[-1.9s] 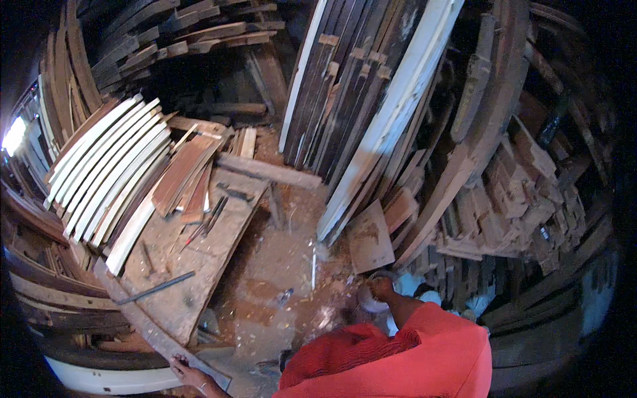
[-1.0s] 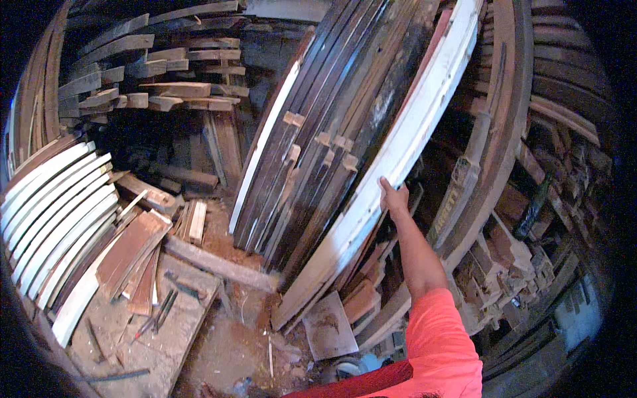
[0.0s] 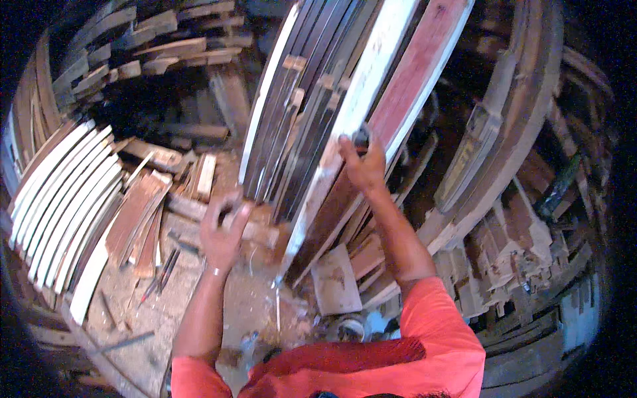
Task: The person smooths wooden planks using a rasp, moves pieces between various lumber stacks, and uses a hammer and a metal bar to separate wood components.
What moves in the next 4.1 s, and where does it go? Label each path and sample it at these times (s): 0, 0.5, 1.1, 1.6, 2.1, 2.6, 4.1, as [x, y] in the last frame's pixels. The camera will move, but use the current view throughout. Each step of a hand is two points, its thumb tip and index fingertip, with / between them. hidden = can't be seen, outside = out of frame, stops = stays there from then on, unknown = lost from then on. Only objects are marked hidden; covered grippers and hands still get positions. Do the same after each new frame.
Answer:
long white and red painted plank: [350, 119] [288, 209] [197, 351] outside outside outside [196, 385]
left hand: [242, 211]/[231, 199] [355, 128]/[294, 95] outside unknown
right hand: [338, 140]/[359, 127] [292, 199]/[315, 162] [291, 240]/[282, 252] [258, 321]/[247, 335] [254, 355]/[251, 362] [253, 380]/[254, 381] [205, 279]/[205, 285]

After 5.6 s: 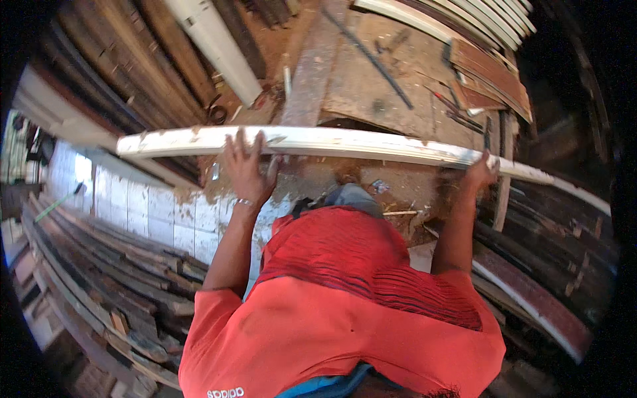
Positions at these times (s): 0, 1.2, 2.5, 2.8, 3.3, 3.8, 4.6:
long white and red painted plank: [343, 144] [393, 176] [351, 131] stops
flat metal rasp with dark handle: [487, 134] [517, 140] [340, 171] [373, 168] [414, 171] [378, 170] [268, 172]
left hand: [275, 158]/[260, 133] [280, 159]/[274, 142] [201, 221]/[200, 215] [184, 244]/[185, 241] [193, 226]/[195, 225] [197, 222]/[198, 221] [155, 215]/[159, 214]
right hand: [484, 154]/[490, 162] [497, 145]/[498, 146] [355, 170]/[355, 181] [377, 166]/[376, 177] [401, 166]/[405, 173] [369, 179]/[367, 189] [282, 169]/[284, 173]

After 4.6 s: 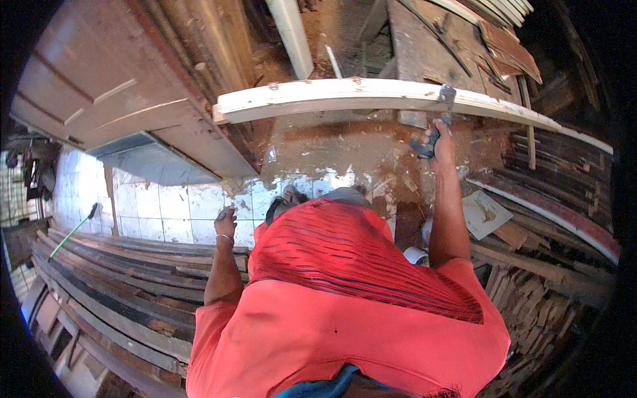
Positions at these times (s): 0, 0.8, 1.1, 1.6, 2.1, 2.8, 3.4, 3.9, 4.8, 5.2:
long white and red painted plank: [423, 97] [423, 97] [423, 97] [441, 99] [473, 104] [487, 95] [470, 93] [488, 100] [490, 109] [484, 108]
flat metal rasp with dark handle: [442, 117] [290, 113] [436, 109] [437, 111] [456, 111] [499, 121] [513, 143] [521, 116] [544, 132] [547, 132]
left hand: [232, 208]/[233, 206] [237, 198]/[238, 197] [233, 160]/[221, 152] [225, 108]/[211, 107] [381, 82]/[353, 60] [457, 95]/[450, 71] [460, 84]/[442, 80] [473, 102]/[465, 83] [469, 111]/[466, 89] [464, 114]/[460, 90]
right hand: [433, 119]/[429, 123] [300, 135]/[308, 113] [421, 113]/[428, 110] [431, 124]/[438, 114] [461, 125]/[463, 115] [501, 132]/[500, 124] [516, 147]/[512, 149] [524, 128]/[521, 124] [545, 140]/[543, 139] [548, 138]/[545, 136]

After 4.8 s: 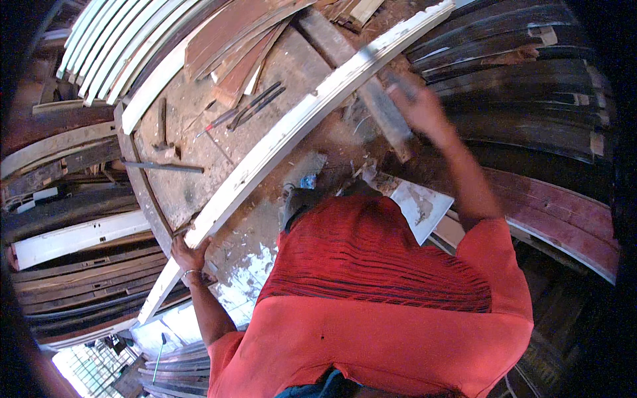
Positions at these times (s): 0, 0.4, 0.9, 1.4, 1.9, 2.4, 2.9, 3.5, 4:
long white and red painted plank: [264, 157] [267, 155] [271, 149] [249, 146] [249, 139] [233, 160] [220, 178] [220, 178] [210, 194]
flat metal rasp with dark handle: [389, 77] [397, 70] [459, 37] [371, 126] [353, 151] [364, 114] [306, 123] [265, 194] [250, 212]
left hand: [209, 238]/[186, 227] [210, 242]/[185, 232] [211, 243]/[181, 235] [194, 219]/[175, 212] [195, 195]/[185, 196] [217, 224]/[203, 217] [268, 288]/[266, 287] [212, 272]/[202, 268] [205, 223]/[187, 210]
right hand: [398, 96]/[402, 88] [401, 85]/[403, 77] [452, 46]/[464, 54] [376, 142]/[380, 131] [352, 172]/[362, 158] [355, 137]/[365, 130] [315, 126]/[311, 135] [274, 203]/[278, 212] [253, 223]/[264, 228]

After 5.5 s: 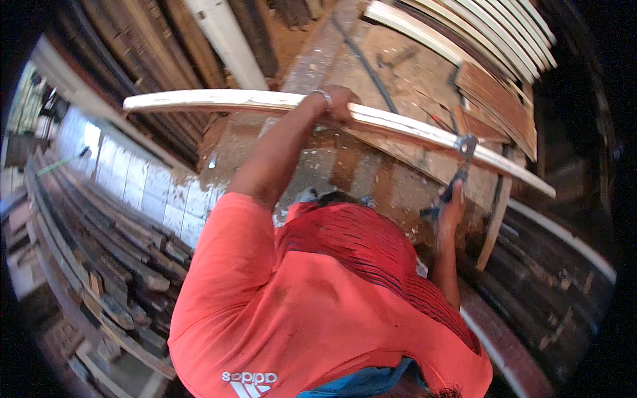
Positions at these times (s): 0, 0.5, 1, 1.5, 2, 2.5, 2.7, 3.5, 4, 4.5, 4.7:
long white and red painted plank: [368, 119] [383, 118] [297, 97] [297, 97] [297, 97] [297, 97] [391, 120] [453, 143] [445, 142] stops
flat metal rasp with dark handle: [460, 174] [359, 121] [372, 134] [174, 95] [165, 106] [348, 126] [465, 168] [529, 191] [521, 188] [530, 193] [537, 200]
left hand: [351, 127]/[359, 110] [345, 72]/[339, 55] [209, 239]/[213, 238] [253, 280]/[257, 280] [265, 283]/[269, 285] [176, 123]/[176, 117] [253, 74]/[253, 71] [407, 136]/[410, 105] [405, 135]/[398, 112] stops
right hand: [460, 182]/[447, 187] [374, 146]/[372, 142] [362, 149]/[360, 162] [167, 108]/[175, 115] [176, 115]/[175, 96] [354, 157]/[364, 137] [451, 184]/[463, 176] [525, 199]/[527, 201] [521, 202]/[524, 198] [530, 202]/[529, 203] [533, 206]/[533, 203]

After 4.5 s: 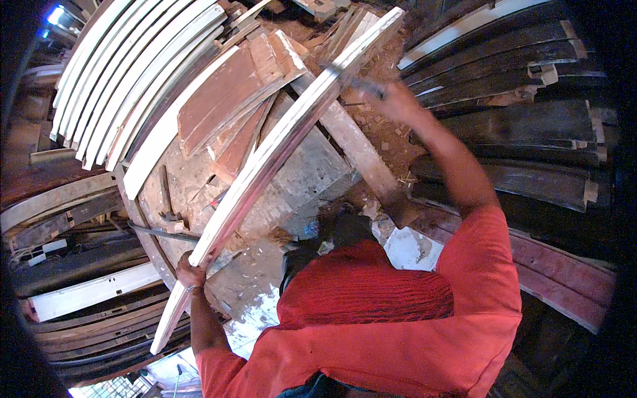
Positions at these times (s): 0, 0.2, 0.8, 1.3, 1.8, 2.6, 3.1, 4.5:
long white and red painted plank: [239, 199] [239, 199] [238, 203] [234, 201] [232, 204] [233, 213] [246, 222] [254, 202]
flat metal rasp with dark handle: [356, 83] [374, 72] [376, 72] [375, 69] [416, 60] [365, 159] [404, 130] [393, 84]
left hand: [212, 256]/[193, 253] [210, 256]/[192, 252] [210, 255]/[192, 253] [209, 254]/[190, 251] [209, 253]/[192, 250] [229, 235]/[214, 221] [231, 258]/[220, 242] [229, 261]/[212, 248]
right hand: [367, 92]/[375, 85] [375, 91]/[378, 78] [385, 86]/[390, 74] [388, 89]/[394, 78] [412, 71]/[426, 75] [362, 178]/[365, 182] [404, 153]/[409, 148] [403, 99]/[401, 98]

